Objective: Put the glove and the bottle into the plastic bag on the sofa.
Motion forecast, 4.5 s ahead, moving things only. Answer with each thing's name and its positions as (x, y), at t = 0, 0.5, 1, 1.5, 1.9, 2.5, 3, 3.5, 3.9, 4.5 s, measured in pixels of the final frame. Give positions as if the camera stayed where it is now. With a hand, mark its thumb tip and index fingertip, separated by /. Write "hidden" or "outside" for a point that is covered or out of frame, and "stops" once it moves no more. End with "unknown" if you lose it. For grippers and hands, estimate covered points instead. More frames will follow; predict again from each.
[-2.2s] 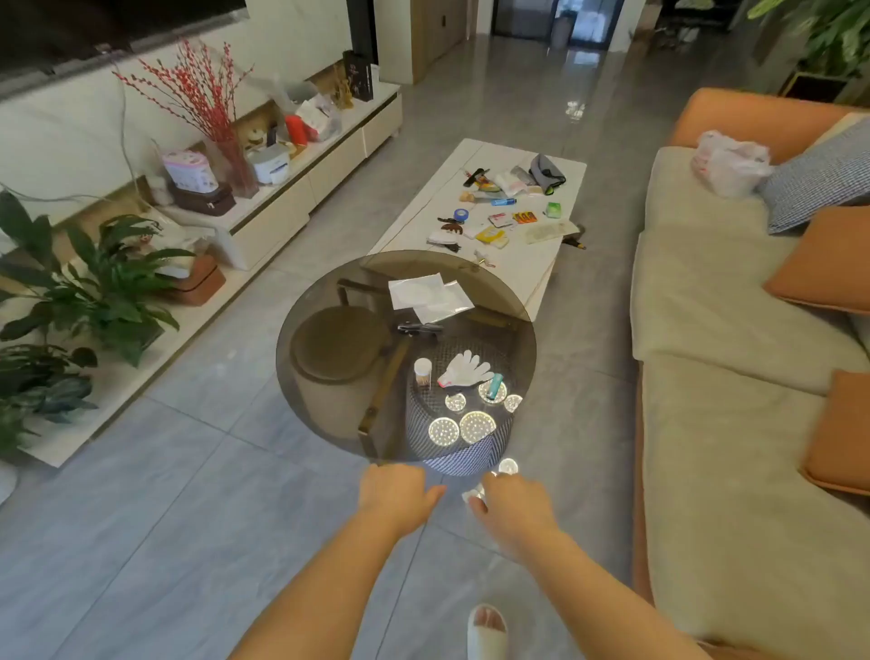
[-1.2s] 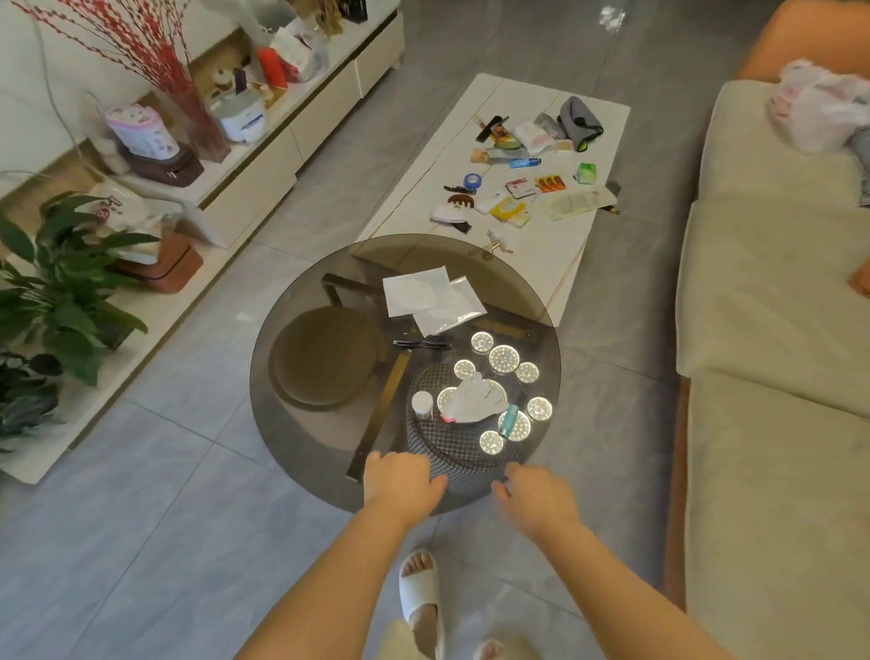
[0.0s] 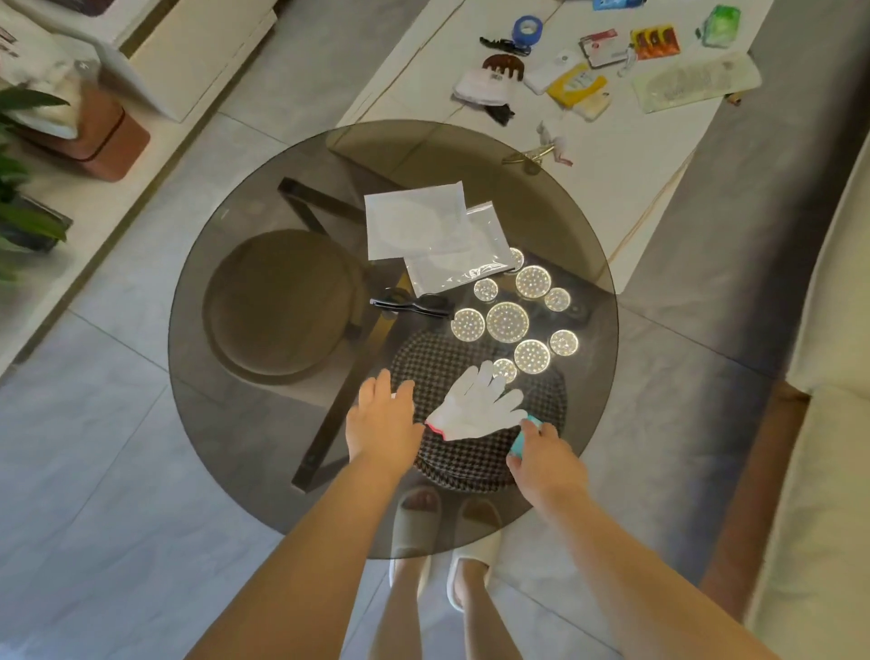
white glove with red cuff: (476, 406) (476, 406) (457, 409) (450, 420) (484, 412) (796, 376) outside outside outside outside
small bottle with white cap: (404, 408) (407, 407) (413, 408) (414, 403) (427, 401) (709, 361) outside outside outside outside
small teal stick-shaped pack: (525, 434) (532, 420) (498, 405) (499, 406) (499, 407) (831, 385) outside outside outside outside
left hand: (421, 416)/(407, 373) (405, 424)/(403, 382) (406, 421)/(410, 397) (413, 410)/(413, 386) (432, 414)/(420, 383) (781, 404)/(696, 337) outside outside outside outside
right hand: (511, 448)/(524, 415) (506, 440)/(516, 418) (498, 414)/(506, 387) (464, 423)/(464, 397) (513, 430)/(509, 396) (854, 419)/(861, 380) outside outside outside outside

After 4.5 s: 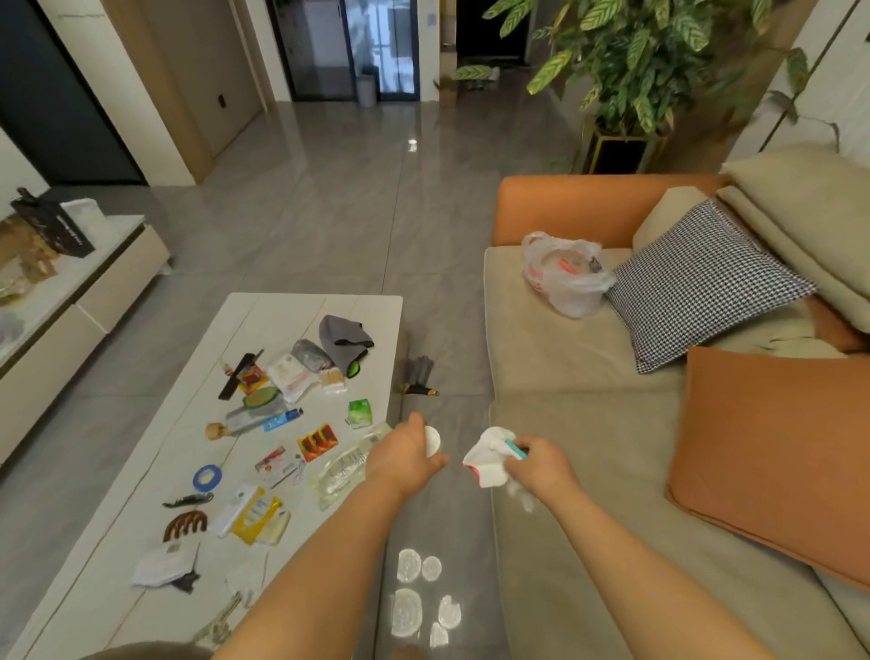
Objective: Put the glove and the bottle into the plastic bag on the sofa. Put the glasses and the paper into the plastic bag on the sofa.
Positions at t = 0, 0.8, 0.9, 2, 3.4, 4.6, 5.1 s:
white glove with red cuff: (491, 456) (476, 345) (479, 334) (522, 255) (570, 259) (563, 274) (563, 274)
small bottle with white cap: (431, 441) (440, 328) (445, 317) (499, 236) (551, 254) (544, 265) (544, 265)
small teal stick-shaped pack: (515, 449) (477, 298) (481, 287) hidden (583, 215) hidden (521, 213)
left hand: (445, 451)/(423, 430) (444, 313)/(431, 302) (449, 302)/(436, 292) (505, 208)/(493, 209) (559, 222)/(556, 220) (505, 215)/(498, 218) (416, 238)/(408, 245)
right hand: (514, 465)/(502, 459) (489, 339)/(485, 331) (492, 325)/(490, 318) (527, 233)/(528, 239) (574, 237)/(594, 234) (521, 219)/(524, 226) (434, 235)/(433, 237)

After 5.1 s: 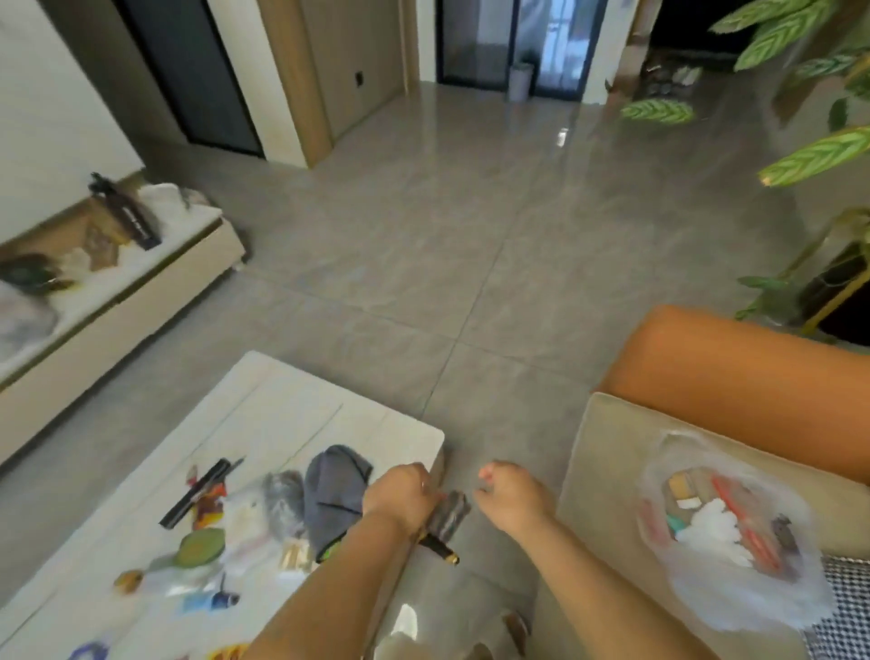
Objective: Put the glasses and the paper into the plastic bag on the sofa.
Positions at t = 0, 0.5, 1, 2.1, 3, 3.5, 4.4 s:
left hand: (438, 482)/(426, 475) (164, 654)/outside outside unknown
right hand: (475, 484)/(477, 473) (212, 634)/(235, 612) outside unknown

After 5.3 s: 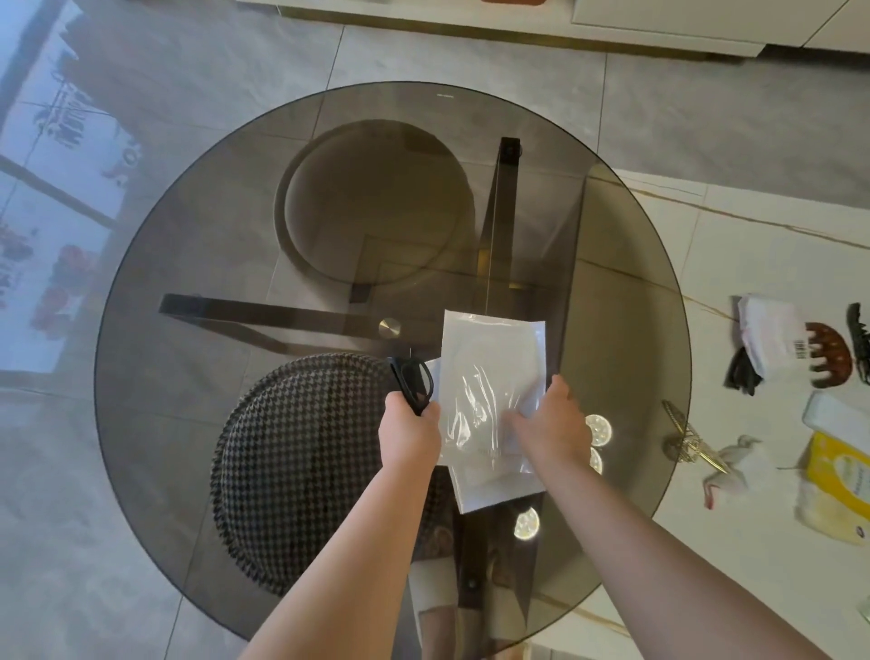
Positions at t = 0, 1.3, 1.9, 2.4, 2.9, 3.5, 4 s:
black glasses: (412, 382) outside hidden hidden hidden hidden hidden

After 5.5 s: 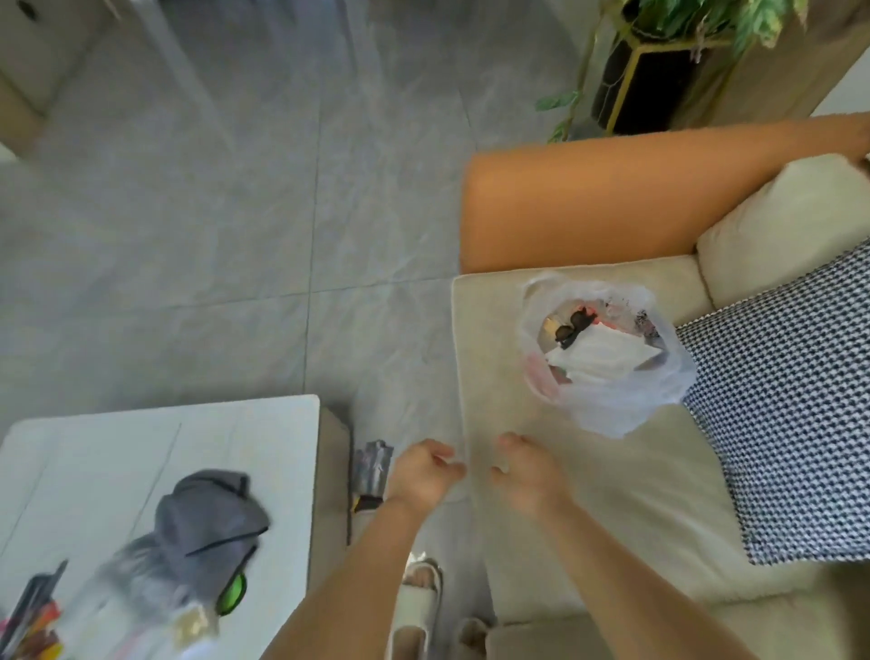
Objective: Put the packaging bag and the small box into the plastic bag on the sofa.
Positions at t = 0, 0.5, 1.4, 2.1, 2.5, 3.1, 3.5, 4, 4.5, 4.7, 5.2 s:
pale yellow printed packaging bag: outside outside outside outside outside outside outside outside (300, 541) (385, 461) (553, 358)
small green box: outside outside outside outside outside outside outside (268, 641) (416, 497) (479, 444) (606, 383)
left hand: (466, 468)/(456, 459) (292, 643)/(286, 631) outside outside outside outside outside outside (294, 565)/(291, 549) (371, 485)/(368, 475) (531, 363)/(527, 358)
right hand: (488, 465)/(495, 447) (314, 616)/(320, 579) outside outside outside outside outside outside/(261, 633) (414, 503)/(417, 487) (481, 455)/(488, 435) (617, 387)/(618, 368)

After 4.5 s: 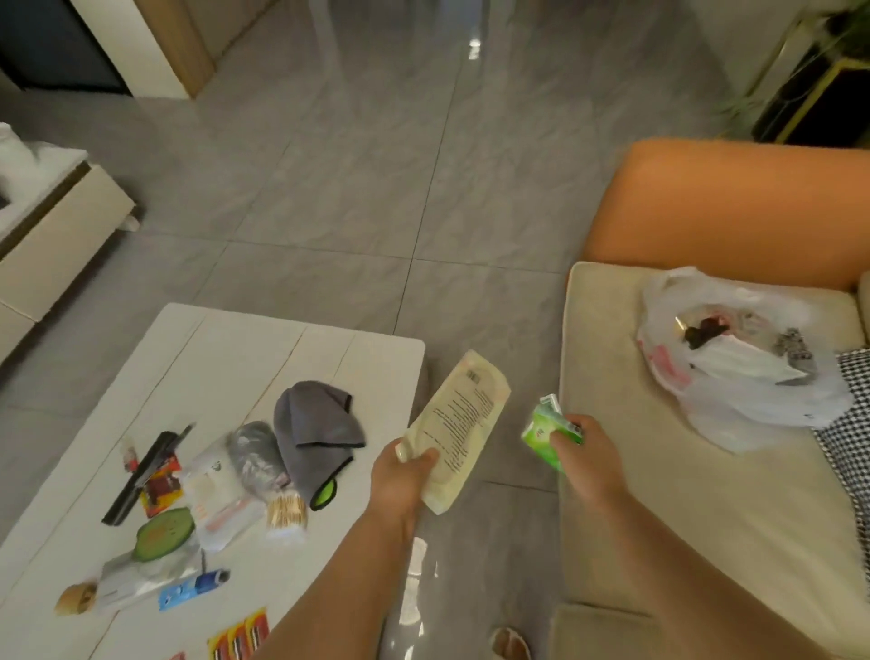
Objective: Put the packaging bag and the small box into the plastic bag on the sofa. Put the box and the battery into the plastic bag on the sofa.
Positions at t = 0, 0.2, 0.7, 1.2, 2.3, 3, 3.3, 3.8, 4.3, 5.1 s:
pale yellow printed packaging bag: (457, 429) (551, 378) (732, 328) (749, 320) (766, 341) hidden hidden hidden hidden hidden
small green box: (549, 433) (622, 400) (767, 377) (776, 361) hidden hidden hidden hidden hidden hidden
left hand: (436, 455)/(430, 443) (519, 404)/(514, 396) (696, 334)/(687, 330) (728, 317)/(723, 323) (646, 414)/(634, 408) (391, 573)/(384, 577) outside outside outside outside
right hand: (556, 433)/(556, 421) (630, 406)/(634, 393) (784, 381)/(783, 365) (795, 360)/(796, 352) (693, 417)/(689, 404) (429, 533)/(431, 513) (292, 635)/(302, 604) outside outside outside

